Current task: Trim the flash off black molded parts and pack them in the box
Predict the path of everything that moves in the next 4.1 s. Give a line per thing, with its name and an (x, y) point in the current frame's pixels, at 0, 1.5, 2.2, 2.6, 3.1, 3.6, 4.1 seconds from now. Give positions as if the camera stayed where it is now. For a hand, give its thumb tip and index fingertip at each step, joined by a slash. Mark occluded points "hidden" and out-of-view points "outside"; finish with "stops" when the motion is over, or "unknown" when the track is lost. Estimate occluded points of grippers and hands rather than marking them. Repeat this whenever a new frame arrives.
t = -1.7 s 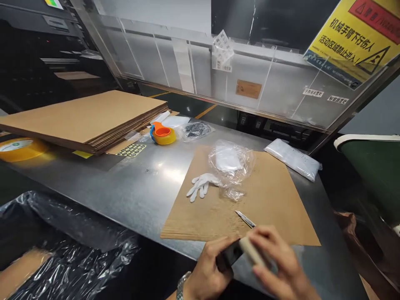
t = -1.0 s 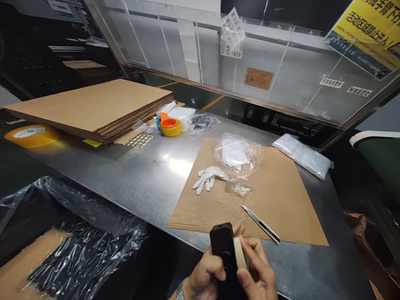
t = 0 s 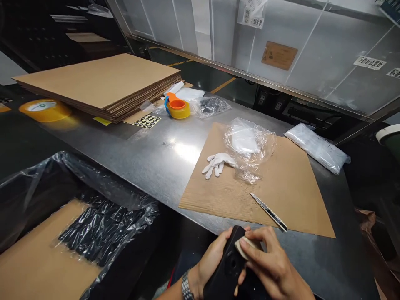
black molded plastic part: (227, 267) (207, 241) (208, 241) (225, 243) (233, 251) (232, 267) (220, 258)
beige wedge-shaped polishing block: (248, 248) hidden (277, 217) (289, 207) stops
utility knife: (269, 212) (269, 212) (269, 212) (269, 212) (269, 212) (269, 212) (262, 205)
left hand: (233, 227)/(253, 248) (204, 205)/(214, 206) (212, 215)/(221, 207) (232, 264)/(233, 223) (237, 260)/(237, 225) (227, 235)/(248, 280) (218, 225)/(244, 237)

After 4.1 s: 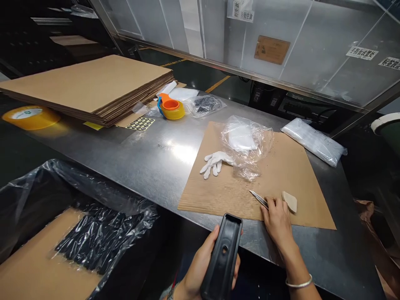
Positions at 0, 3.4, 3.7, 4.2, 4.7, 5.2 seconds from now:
black molded plastic part: (223, 257) (192, 229) (189, 232) (188, 234) (196, 228) (203, 225)
utility knife: (262, 201) hidden hidden hidden (225, 266) (234, 257)
left hand: (219, 223)/(246, 234) (171, 231)/(191, 202) (165, 238)/(187, 204) (167, 243)/(186, 208) (178, 226)/(202, 214) (190, 210)/(212, 218)

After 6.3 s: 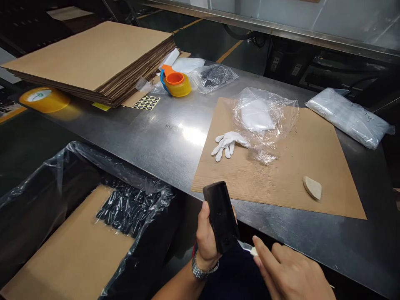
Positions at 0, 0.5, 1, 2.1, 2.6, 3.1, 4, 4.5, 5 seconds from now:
black molded plastic part: (221, 217) (221, 217) (222, 217) hidden (224, 209) (228, 210) (231, 213) (235, 221) (233, 217)
utility knife: (253, 251) (253, 252) (254, 250) (253, 246) (256, 271) (276, 185) (290, 183) stops
right hand: (262, 259)/(256, 239) (262, 260)/(254, 240) (261, 260)/(256, 239) (260, 251)/(266, 264) (251, 252)/(249, 284) (278, 189)/(277, 186) (261, 249)/(256, 258) (244, 254)/(255, 263) (254, 247)/(257, 260)

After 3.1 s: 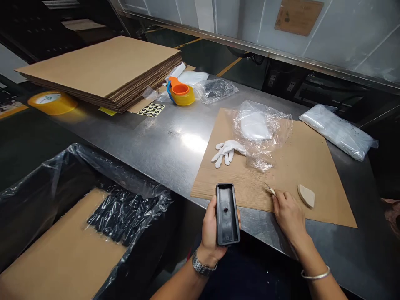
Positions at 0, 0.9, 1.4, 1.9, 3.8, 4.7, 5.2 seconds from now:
black molded plastic part: (227, 214) (230, 217) (233, 226) (231, 220) (250, 251) (248, 249) (244, 240)
utility knife: (272, 192) (284, 188) stops
left hand: (218, 194)/(240, 197) (218, 198)/(240, 207) unknown
right hand: (274, 196)/(273, 193) (257, 251)/(253, 260) (241, 257)/(251, 266) (251, 251)/(254, 264) (253, 219)/(247, 211) (253, 238)/(255, 208) (257, 268)/(257, 217)

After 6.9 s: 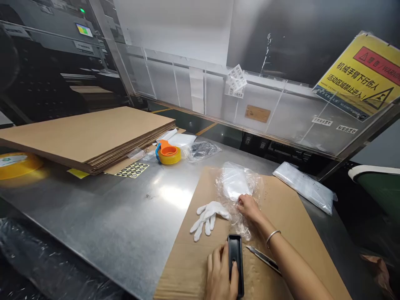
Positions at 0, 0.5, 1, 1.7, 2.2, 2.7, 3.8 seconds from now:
black molded plastic part: (235, 265) (234, 264) (234, 264) (234, 264) (234, 264) (234, 264) outside
small clear plastic bag: hidden hidden (241, 198) (248, 200) (245, 225) (238, 229) (243, 263)
left hand: (231, 261)/(229, 242) (229, 234)/(232, 222) (238, 208)/(245, 203) (233, 206)/(239, 195) (244, 225)/(242, 236) (230, 237)/(236, 232) (240, 290)/(247, 280)
right hand: (236, 201)/(237, 196) (244, 199)/(244, 195) (245, 207)/(244, 204) (257, 199)/(256, 198) (248, 231)/(252, 234) (247, 240)/(243, 239) outside

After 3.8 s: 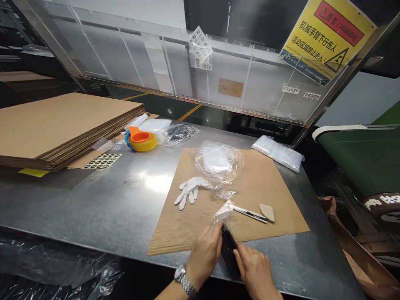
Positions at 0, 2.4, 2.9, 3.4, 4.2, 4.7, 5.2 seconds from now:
black molded plastic part: hidden outside outside (234, 238) (234, 273) (218, 280) (214, 280)
beige wedge-shaped polishing block: (267, 212) (267, 212) (267, 212) (267, 212) (220, 289) (228, 277) (226, 271)
right hand: (236, 250)/(235, 255) outside outside (256, 236)/(249, 224) outside/(218, 276) (233, 290)/(222, 257) unknown

